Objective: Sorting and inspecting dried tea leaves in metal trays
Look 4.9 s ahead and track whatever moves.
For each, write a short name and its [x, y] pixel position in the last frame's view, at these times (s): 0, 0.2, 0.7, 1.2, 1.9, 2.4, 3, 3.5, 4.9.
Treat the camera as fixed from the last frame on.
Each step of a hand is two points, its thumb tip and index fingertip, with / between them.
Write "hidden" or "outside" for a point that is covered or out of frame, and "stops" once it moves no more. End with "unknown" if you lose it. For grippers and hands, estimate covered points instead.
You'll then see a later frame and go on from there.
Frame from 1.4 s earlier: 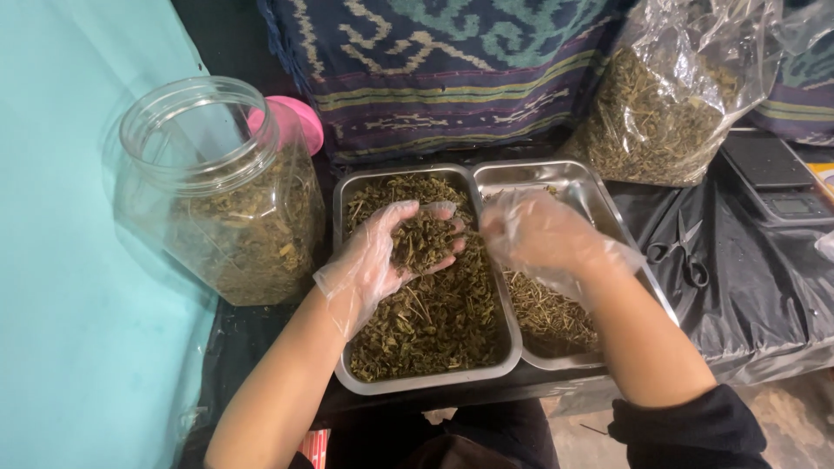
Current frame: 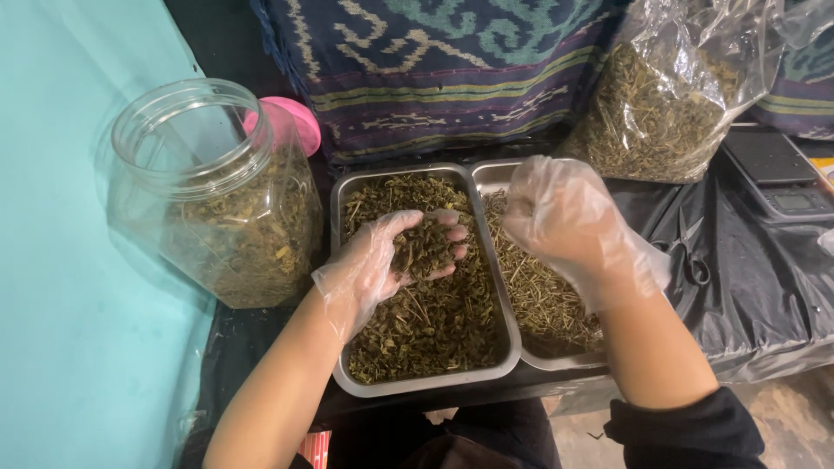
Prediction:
left hand: [425, 214]/[451, 218] [431, 214]/[441, 217] [439, 206]/[433, 212] [423, 211]/[418, 219] [432, 208]/[444, 220] [421, 197]/[430, 210] [430, 192]/[437, 212] [432, 189]/[439, 206] [417, 204]/[426, 216]
right hand: [516, 210]/[509, 209] [488, 215]/[490, 217] [447, 247]/[427, 233] [450, 246]/[442, 233] [490, 213]/[479, 203] [442, 220]/[426, 221] [443, 247]/[433, 239] [442, 247]/[431, 232] [450, 239]/[435, 227]

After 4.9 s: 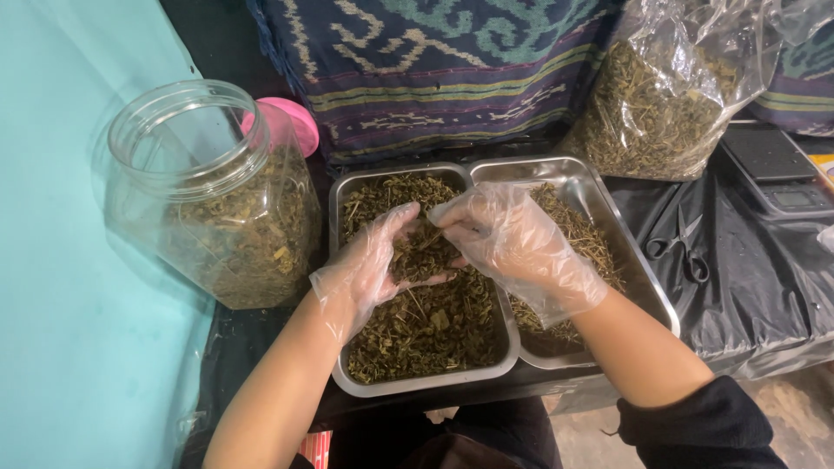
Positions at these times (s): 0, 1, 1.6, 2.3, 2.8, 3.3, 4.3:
handful of dried tea leaves: [421, 255] [415, 259] [410, 238] [417, 248] [413, 252] stops
left hand: [415, 203]/[424, 215] [416, 199]/[412, 214] [407, 201]/[430, 213] [401, 213]/[410, 221] [397, 213]/[408, 225] [390, 216]/[404, 230] [408, 206]/[416, 226]
right hand: [448, 238]/[433, 226] [438, 245]/[431, 239] [461, 228]/[434, 227] [457, 243]/[458, 250] [447, 238]/[434, 232] [461, 236]/[439, 233] [465, 238]/[453, 239]

